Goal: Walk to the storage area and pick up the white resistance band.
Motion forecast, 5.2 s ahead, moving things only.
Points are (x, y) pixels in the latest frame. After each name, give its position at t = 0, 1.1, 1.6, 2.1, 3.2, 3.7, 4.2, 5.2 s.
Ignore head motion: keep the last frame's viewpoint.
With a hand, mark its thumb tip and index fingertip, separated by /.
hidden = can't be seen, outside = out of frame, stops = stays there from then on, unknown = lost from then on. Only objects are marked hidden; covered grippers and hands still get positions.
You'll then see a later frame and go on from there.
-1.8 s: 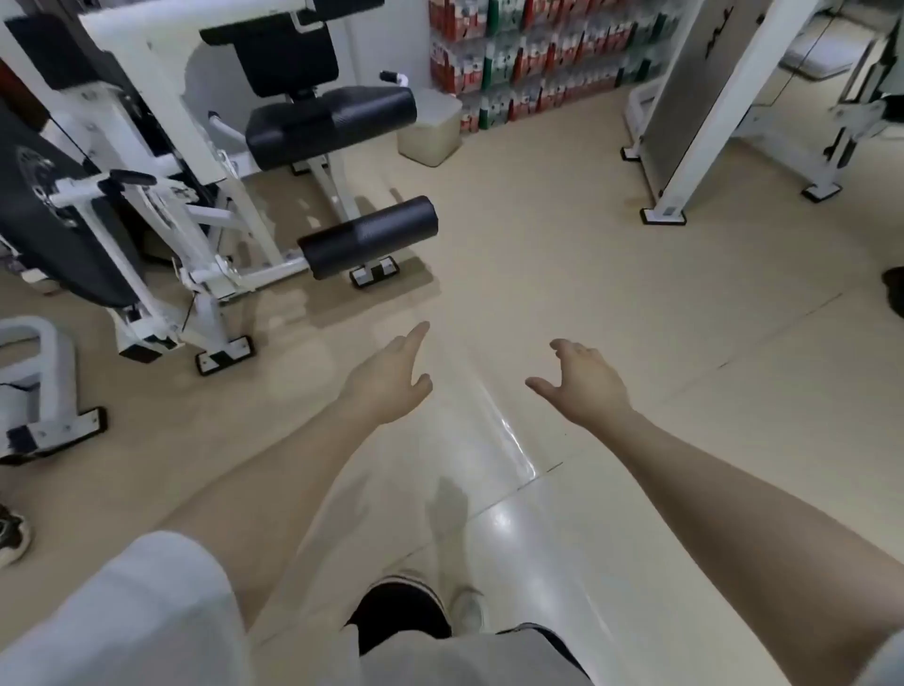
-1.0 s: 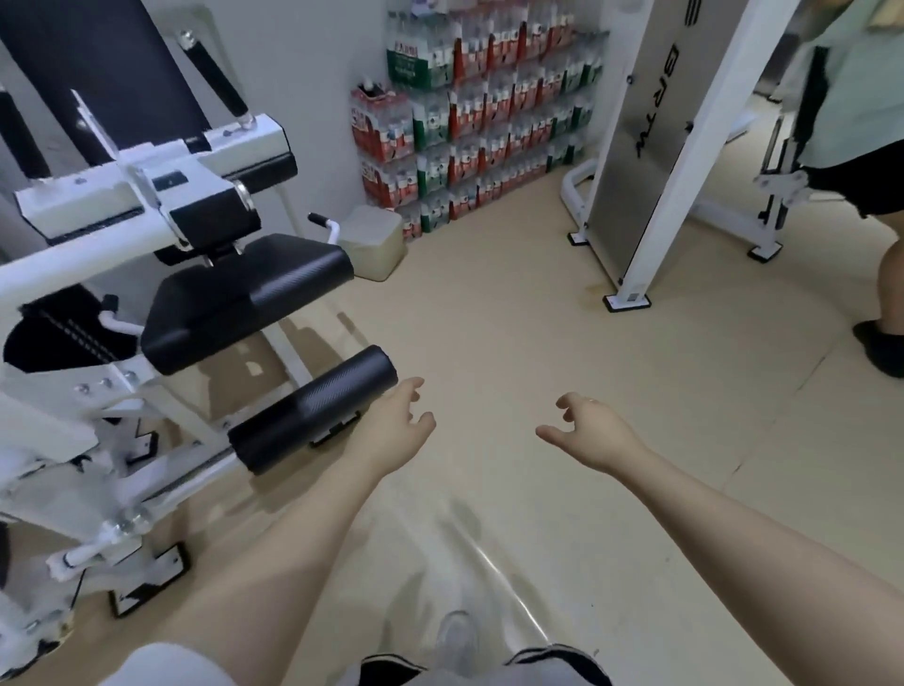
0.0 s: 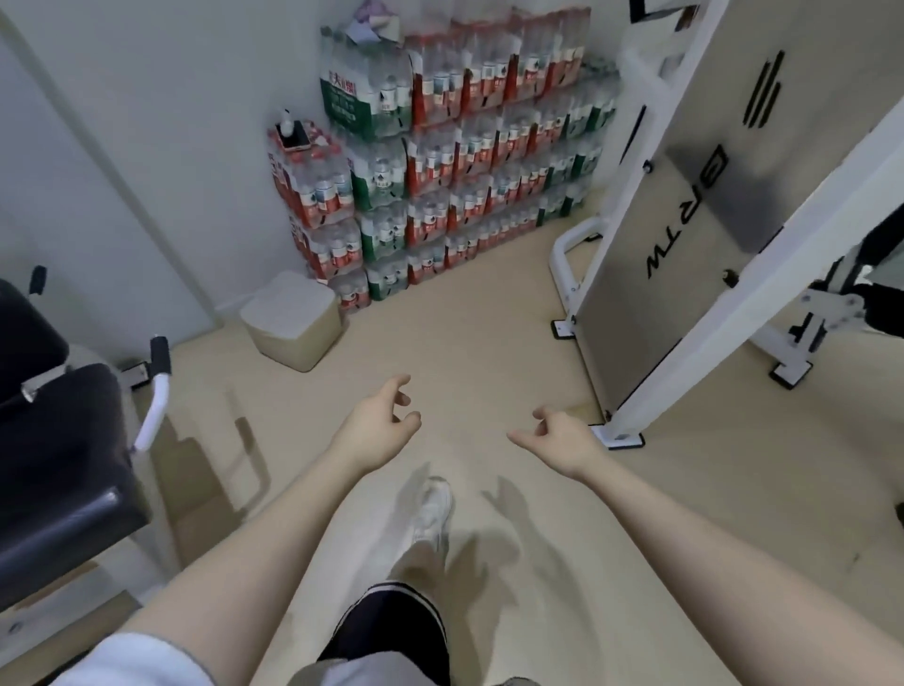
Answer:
white resistance band: (384, 25) (384, 25) (384, 25) (384, 25) (384, 25) (376, 35) outside outside
lavender resistance band: (359, 30) (359, 30) (359, 30) (359, 30) (359, 30) (365, 18) outside (366, 13)
left hand: (416, 409)/(409, 373) (510, 87)/(505, 84) outside outside (369, 24)/(356, 11) (364, 27)/(352, 13) (373, 3)/outside outside
right hand: (508, 426)/(535, 411) (544, 105)/(551, 114) (530, 11)/(531, 16) outside (381, 14)/(367, 4) (381, 38)/(368, 14) outside (371, 20)/outside

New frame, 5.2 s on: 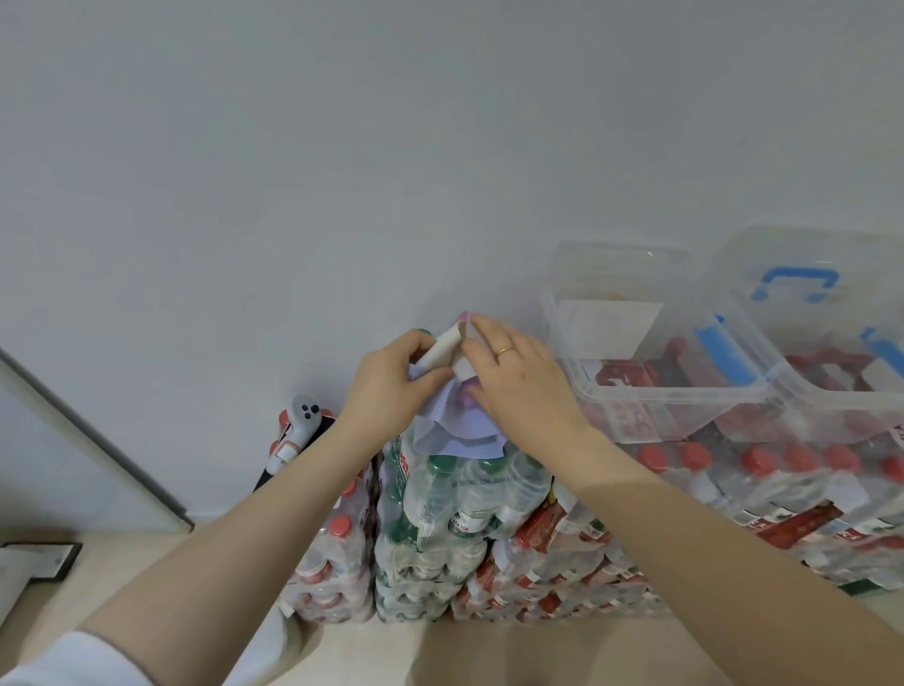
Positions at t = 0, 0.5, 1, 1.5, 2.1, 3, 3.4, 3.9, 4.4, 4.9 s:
white resistance band: (446, 354) (484, 320) (526, 317) (511, 315) (554, 310) (497, 394) (466, 404) (445, 415) (448, 417) (444, 402)
pink resistance band: (470, 389) (525, 362) (556, 374) (518, 385) (485, 377) (468, 393) (486, 411) (481, 407) (507, 341) (526, 295)
lavender resistance band: (455, 424) (492, 359) stops
left hand: (448, 365)/(441, 360) (439, 351)/(453, 319) (475, 367)/(478, 346) (510, 372)/(501, 347) (432, 373)/(433, 386) (444, 382)/(445, 393) (436, 368)/(468, 374) (432, 408)/(420, 413) (425, 411)/(413, 425) (430, 351)/(411, 361)
right hand: (478, 411)/(473, 354) (533, 296)/(529, 294) (563, 290)/(565, 297) (510, 313)/(520, 292) (601, 245)/(592, 260) (503, 371)/(502, 365) (469, 385)/(469, 371) (499, 412)/(484, 382) (519, 291)/(521, 295) (520, 241)/(525, 247)

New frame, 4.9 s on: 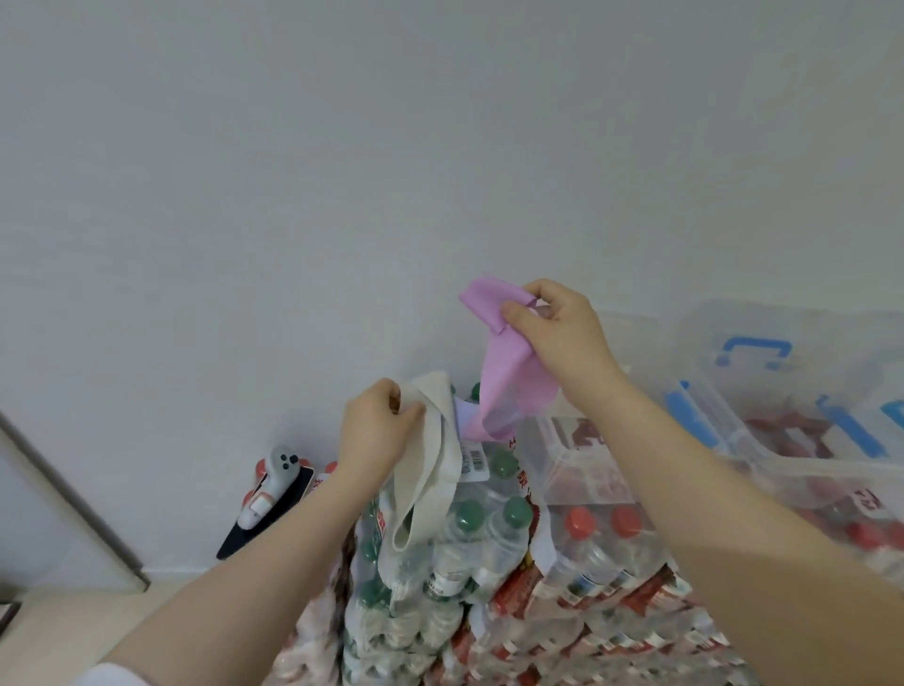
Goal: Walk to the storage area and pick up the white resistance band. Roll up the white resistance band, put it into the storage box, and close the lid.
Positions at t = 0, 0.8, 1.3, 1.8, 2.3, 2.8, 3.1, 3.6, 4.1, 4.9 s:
white resistance band: (427, 453) (446, 422) (442, 342) (455, 315) (422, 378) (427, 395) (434, 441) (525, 528) (701, 560) (822, 683)
pink resistance band: (508, 356) (506, 400) (492, 452) (486, 463) stops
left hand: (416, 403)/(398, 413) (432, 455)/(421, 439) (427, 320)/(431, 320) (434, 270)/(443, 276) (381, 301)/(374, 297) (466, 443)/(396, 345) (407, 425)/(411, 428) (473, 432)/(480, 473) (721, 518)/(707, 487) (837, 559)/(841, 571)
right hand: (503, 306)/(508, 312) (551, 337)/(515, 336) (510, 442)/(491, 434) (484, 306)/(484, 255) (457, 281)/(454, 286) (457, 322)/(451, 329) (492, 343)/(482, 348) (598, 384)/(605, 385) (715, 485)/(717, 463) (840, 556)/(813, 531)

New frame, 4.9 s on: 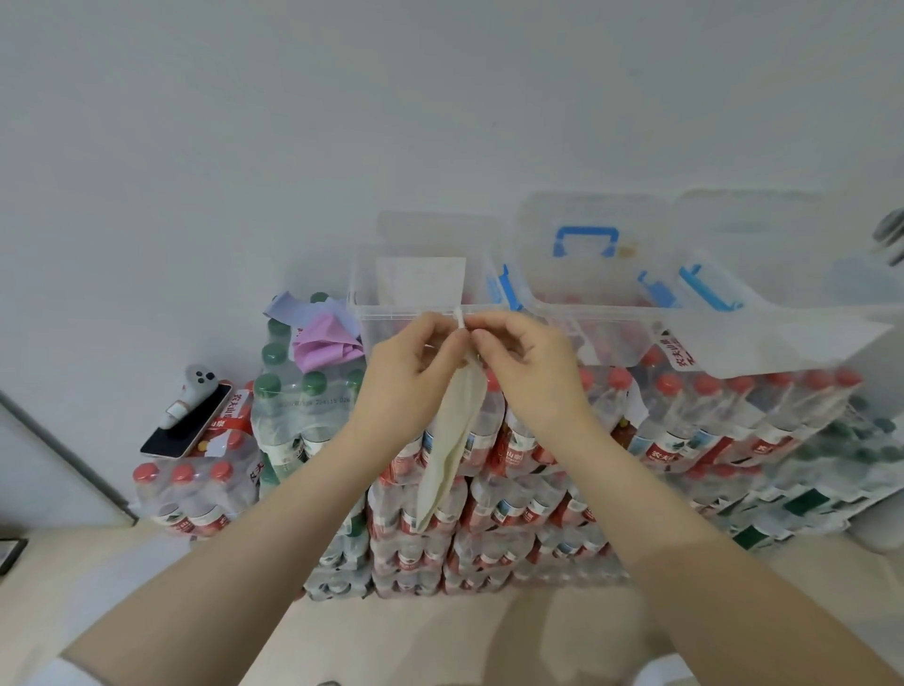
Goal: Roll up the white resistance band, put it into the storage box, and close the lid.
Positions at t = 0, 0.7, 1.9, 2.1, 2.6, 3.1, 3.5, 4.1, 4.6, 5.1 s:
white resistance band: (452, 417) (490, 430) (394, 370) (384, 356) (387, 376) (350, 352) (332, 361) (301, 360) (299, 337) (276, 354)
left hand: (462, 329)/(473, 341) (456, 332)/(445, 315) (390, 301)/(386, 302) (382, 296)/(383, 283) (375, 304)/(379, 303) (353, 297)/(348, 282) (333, 294)/(330, 288) (301, 303)/(302, 299) (276, 271)/(287, 286) (279, 286)/(287, 289)
right hand: (471, 330)/(455, 315) (491, 329)/(485, 323) (416, 305)/(409, 301) (402, 303)/(400, 291) (399, 308)/(395, 303) (368, 309)/(368, 287) (350, 296)/(348, 291) (317, 316)/(317, 293) (323, 301)/(324, 293) (308, 320)/(321, 306)

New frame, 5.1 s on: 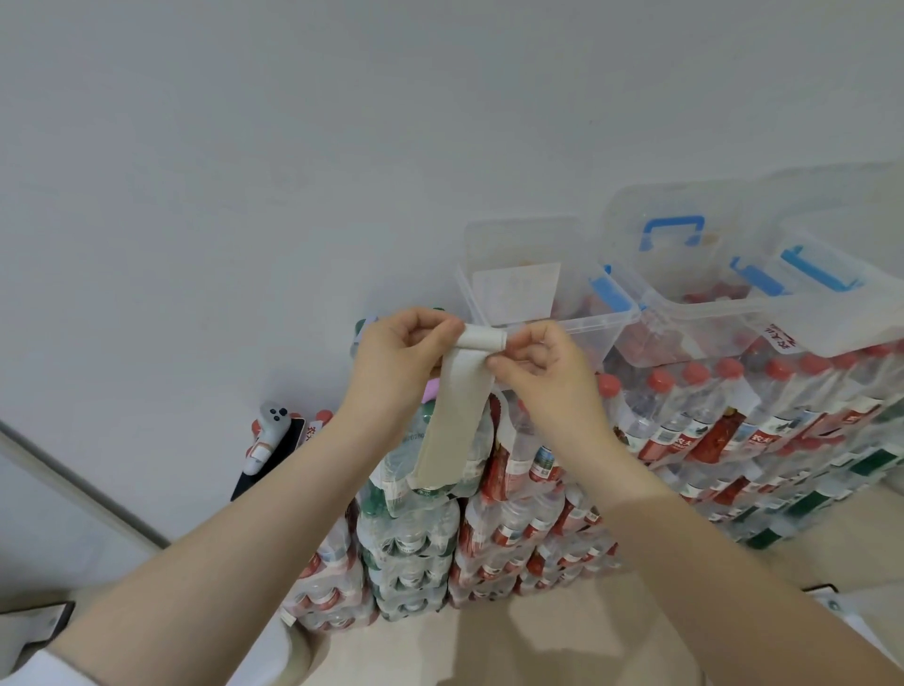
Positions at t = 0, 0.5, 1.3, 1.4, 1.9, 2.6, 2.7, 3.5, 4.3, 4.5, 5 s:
white resistance band: (460, 396) (471, 399) (465, 403) (472, 406) (476, 405) (480, 396) (480, 393) (492, 380) (493, 381) (494, 371) (496, 362)
left hand: (456, 322)/(461, 324) (467, 335)/(470, 325) (465, 346)/(470, 350) (464, 352)/(467, 347) (470, 338)/(477, 348) (471, 369)/(475, 345) (477, 365)/(476, 344) (476, 363)/(474, 344) (483, 385)/(488, 363) (490, 381)/(485, 356) (496, 372)/(487, 346)
right hand: (487, 355)/(503, 339) (496, 357)/(484, 334) (489, 361)/(485, 343) (484, 358)/(484, 334) (492, 360)/(497, 347) (488, 346)/(485, 340) (489, 349)/(489, 332) (505, 341)/(495, 350) (495, 359)/(489, 368) (491, 374)/(497, 359) (495, 382)/(497, 341)

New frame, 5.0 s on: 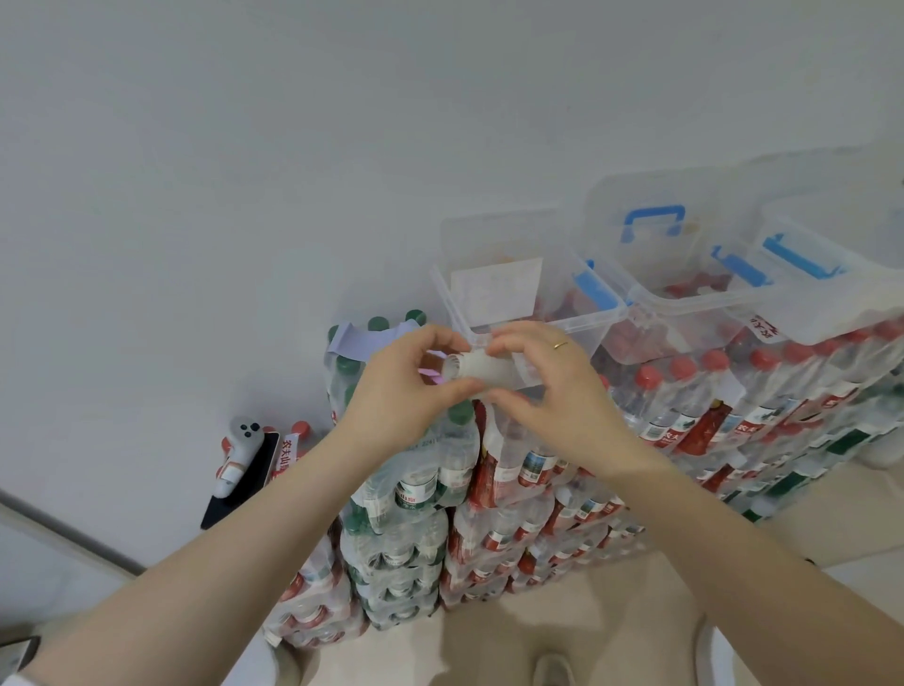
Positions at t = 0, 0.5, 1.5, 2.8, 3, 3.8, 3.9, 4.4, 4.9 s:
white resistance band: (483, 369) (507, 293) (478, 319) stops
clear storage box lid with yellow sticker: (501, 252) (501, 252) (509, 244) (519, 189) (538, 188) (523, 284) (522, 287) (518, 298) (521, 307)
left hand: (483, 379)/(473, 352) (481, 268)/(462, 261) (458, 284)/(438, 264) (474, 159)/(461, 125) (465, 138)/(480, 130) (448, 265)/(432, 251) (448, 270)/(431, 256) (438, 256)/(437, 254) (477, 226)/(470, 256)
right hand: (482, 389)/(482, 345) (511, 301)/(504, 281) (498, 227)/(490, 225) (565, 125)/(551, 116) (572, 94)/(564, 71) (602, 242)/(592, 235) (603, 245)/(592, 240) (588, 251)/(569, 256) (500, 231)/(530, 253)

